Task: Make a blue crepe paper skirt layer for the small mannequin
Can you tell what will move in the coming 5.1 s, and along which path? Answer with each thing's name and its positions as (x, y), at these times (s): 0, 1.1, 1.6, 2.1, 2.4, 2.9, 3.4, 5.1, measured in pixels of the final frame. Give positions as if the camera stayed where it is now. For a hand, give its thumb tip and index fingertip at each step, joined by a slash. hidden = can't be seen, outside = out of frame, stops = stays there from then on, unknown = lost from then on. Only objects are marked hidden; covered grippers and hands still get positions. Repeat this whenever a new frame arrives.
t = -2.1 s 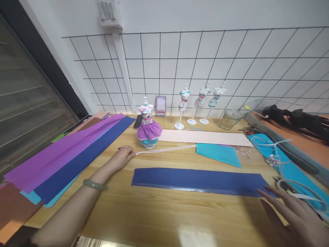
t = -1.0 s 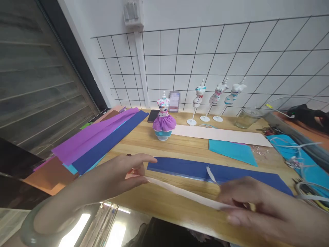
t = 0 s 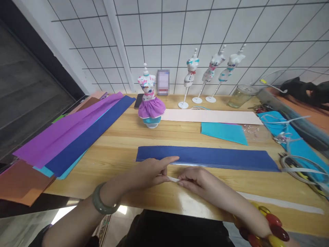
thin white ribbon strip: (247, 196) (174, 188) (175, 196) (179, 197) (172, 190) (171, 180) (188, 168) (186, 162)
left hand: (170, 179)/(179, 160) (115, 153)/(113, 162) (129, 143)/(127, 131) (113, 154)/(108, 160) (128, 173)/(131, 166) (134, 171)/(135, 176) (133, 161)/(132, 166) (134, 159)/(133, 164)
right hand: (179, 183)/(177, 187) (178, 191)/(180, 199) (178, 200)/(183, 210) (183, 203)/(184, 210) (174, 194)/(178, 203) (176, 183)/(177, 190) (195, 168)/(194, 166) unknown

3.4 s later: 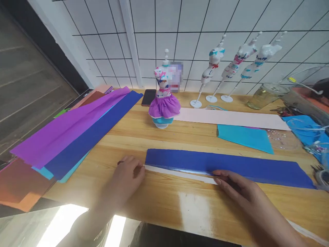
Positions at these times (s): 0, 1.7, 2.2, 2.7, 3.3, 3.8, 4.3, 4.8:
thin white ribbon strip: (210, 180) (206, 172) (206, 172) (208, 172) (214, 172) (212, 170) stops

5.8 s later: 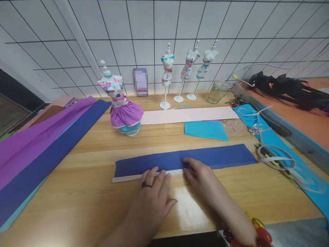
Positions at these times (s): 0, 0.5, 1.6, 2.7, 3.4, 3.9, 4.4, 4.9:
thin white ribbon strip: (180, 172) (162, 172) (196, 169) (191, 168) (189, 169) (188, 169) (189, 168) (192, 168)
left hand: (175, 198)/(172, 178) (179, 188)/(188, 181) (178, 186)/(186, 185) (181, 184)/(187, 185) (177, 187)/(185, 182) (178, 184)/(185, 184) (183, 184)/(185, 183) (188, 186)/(189, 180)
right hand: (187, 168)/(182, 161) (188, 166)/(183, 161) (252, 175)/(248, 178) (248, 162)/(244, 157) (246, 161)/(241, 156) (245, 161)/(240, 156) (251, 160)/(246, 152) (260, 160)/(254, 152)

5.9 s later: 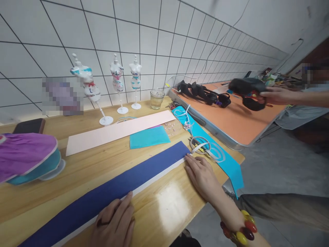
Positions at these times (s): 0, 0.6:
left hand: (130, 221)/(134, 207) (129, 225)/(135, 217)
right hand: (187, 168)/(184, 157) (164, 199)/(158, 181)

